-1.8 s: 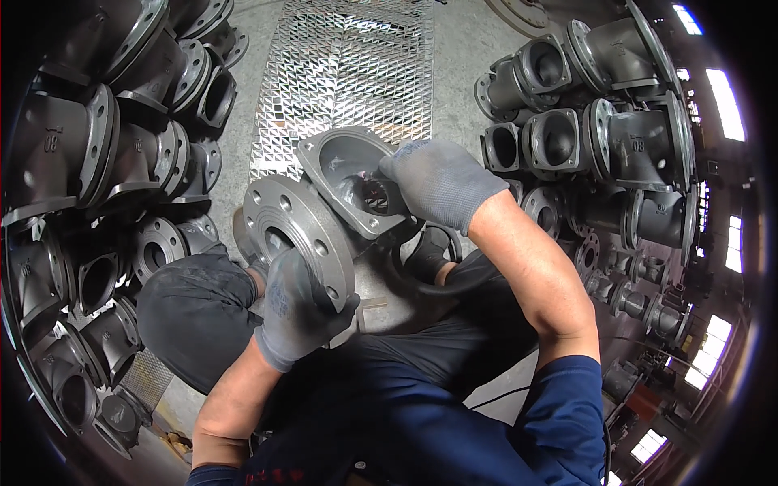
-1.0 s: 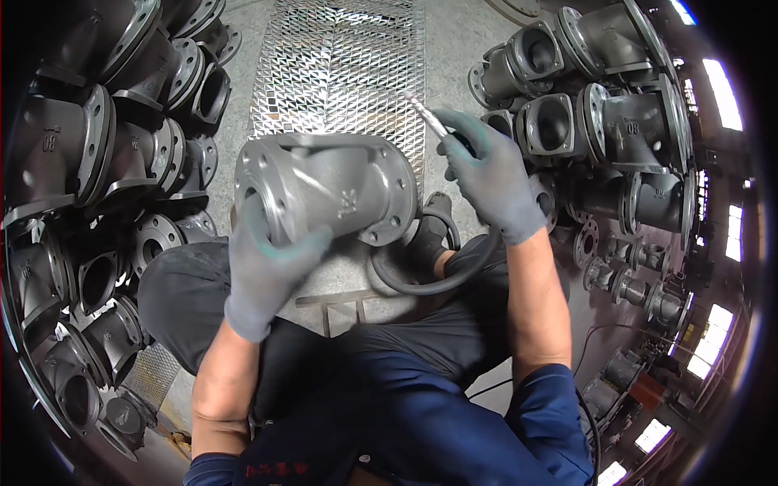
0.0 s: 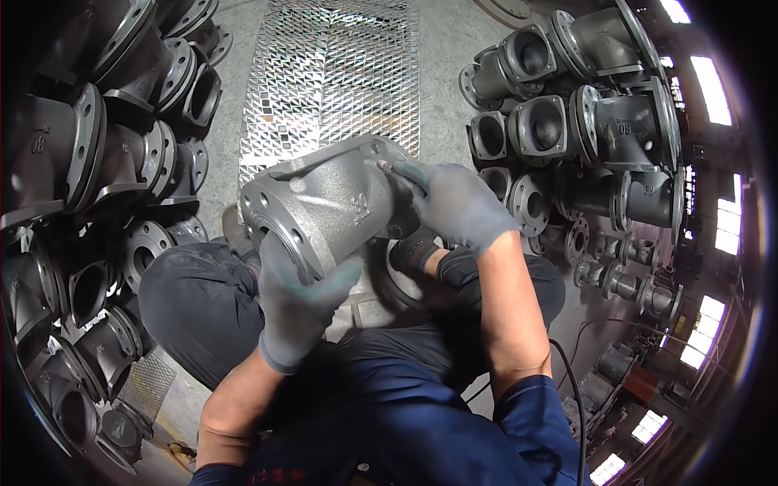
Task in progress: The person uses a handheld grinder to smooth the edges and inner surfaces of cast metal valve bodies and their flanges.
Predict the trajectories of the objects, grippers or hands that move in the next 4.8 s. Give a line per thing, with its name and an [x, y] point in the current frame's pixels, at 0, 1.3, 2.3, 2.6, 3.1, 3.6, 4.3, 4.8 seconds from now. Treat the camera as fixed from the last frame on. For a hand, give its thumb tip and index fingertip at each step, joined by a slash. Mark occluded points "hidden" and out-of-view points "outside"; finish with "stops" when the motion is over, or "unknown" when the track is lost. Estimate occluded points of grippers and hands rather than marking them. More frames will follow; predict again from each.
gray cast metal flanged valve body: [331, 207] [360, 192] stops
handheld pencil grinder with black hose: [407, 180] [403, 161] [399, 160] [401, 158] [402, 158] [394, 157] [419, 162] [413, 164]
left hand: [351, 264]/[317, 223] [382, 259]/[339, 226] [374, 261]/[338, 225] [386, 258]/[339, 225] [386, 262]/[337, 226] [387, 259]/[342, 225] [396, 257]/[347, 221] [387, 272]/[330, 231]
right hand: [415, 192]/[399, 169] [411, 161]/[402, 158] [409, 163]/[390, 148] [414, 167]/[390, 144] [416, 165]/[397, 151] [409, 160]/[388, 148] [431, 169]/[402, 139] [427, 171]/[398, 148]

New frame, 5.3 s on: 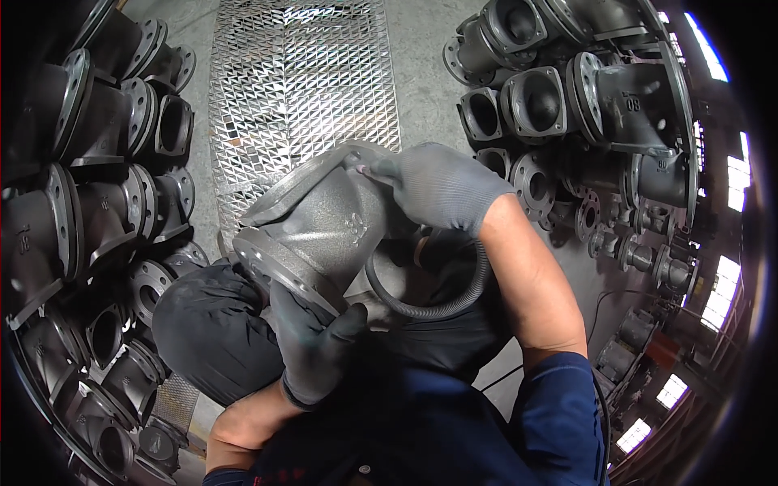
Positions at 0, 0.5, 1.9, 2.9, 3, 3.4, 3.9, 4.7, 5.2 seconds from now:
gray cast metal flanged valve body: [320, 226] [318, 225] [321, 226] [322, 226] [320, 227] [321, 224] [319, 225] [323, 224] [340, 228]
handheld pencil grinder with black hose: [383, 179] [384, 178] [363, 172] [396, 176] [388, 179] [381, 178] [364, 167] [394, 180] [440, 152]
left hand: [366, 308]/[322, 266] [366, 308]/[323, 278] [353, 306]/[309, 260] [353, 312]/[297, 268] [355, 311]/[300, 267] [368, 306]/[326, 276] [360, 305]/[317, 272] [372, 306]/[324, 277] [369, 321]/[350, 275]
right hand: [389, 183]/[365, 163] [403, 182]/[376, 172] [395, 187]/[390, 182] [406, 180]/[383, 160] [400, 180]/[371, 164] [390, 183]/[366, 166] [368, 170]/[365, 167] [414, 188]/[386, 172] [446, 163]/[437, 145]

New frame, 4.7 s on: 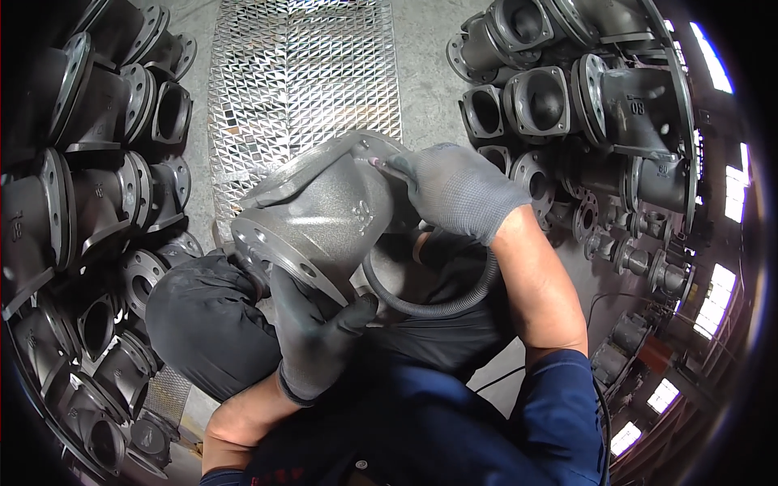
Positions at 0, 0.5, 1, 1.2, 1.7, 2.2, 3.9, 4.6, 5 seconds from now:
gray cast metal flanged valve body: [323, 214] [340, 219] [305, 233] [285, 226] [272, 235] [269, 234] [242, 237] [261, 244] [262, 242]
handheld pencil grinder with black hose: [396, 173] [444, 146] [402, 177] [382, 150] [378, 157] [366, 149] [343, 260] [326, 227] [325, 224]
left hand: [371, 300]/[322, 269] [367, 317]/[349, 268] [289, 271]/[267, 232] [294, 292]/[236, 227] [256, 266]/[225, 236] [230, 260]/[203, 219] [195, 262]/[167, 233] [211, 265]/[208, 228] [221, 248]/[198, 217]
right hand: [417, 181]/[388, 164] [450, 157]/[441, 138] [380, 184]/[378, 193] [359, 163]/[356, 161] [352, 160]/[348, 166] [344, 167]/[343, 160] [352, 278]/[341, 242] [349, 242]/[325, 227] [344, 244]/[333, 233]

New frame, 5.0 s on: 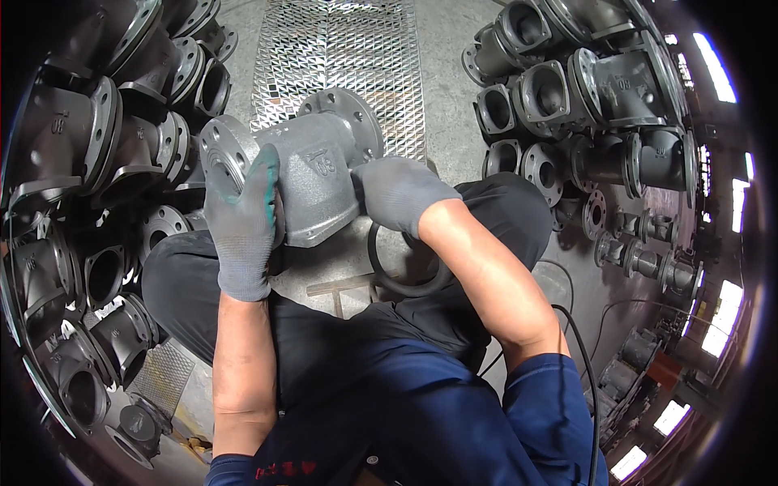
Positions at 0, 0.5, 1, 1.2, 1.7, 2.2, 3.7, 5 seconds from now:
handheld pencil grinder with black hose: [357, 177] hidden hidden hidden hidden hidden [390, 173] [351, 172]
left hand: [264, 170]/[247, 141] [271, 160]/[226, 143] [275, 154]/[218, 139] [278, 150]/[228, 137] [288, 153]/[251, 154] [293, 155]/[256, 158] [237, 175]/[233, 145] [251, 199]/[245, 156]
right hand: [374, 195]/[363, 189] [364, 185]/[363, 186] [364, 188]/[364, 183] [371, 185]/[369, 184] [371, 188]/[372, 184] [376, 187]/[377, 185] [402, 182]/[389, 164] [365, 183]/[368, 189]

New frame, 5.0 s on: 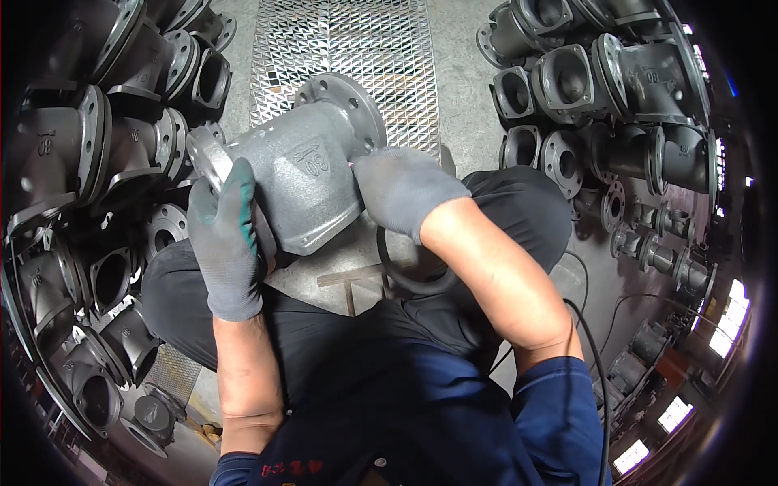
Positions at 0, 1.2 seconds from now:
gray cast metal flanged valve body: [294, 168] [269, 174]
handheld pencil grinder with black hose: [356, 168] [417, 160]
left hand: [248, 204]/[238, 160] [179, 190]/[200, 172]
right hand: [372, 181]/[375, 185] [433, 178]/[420, 156]

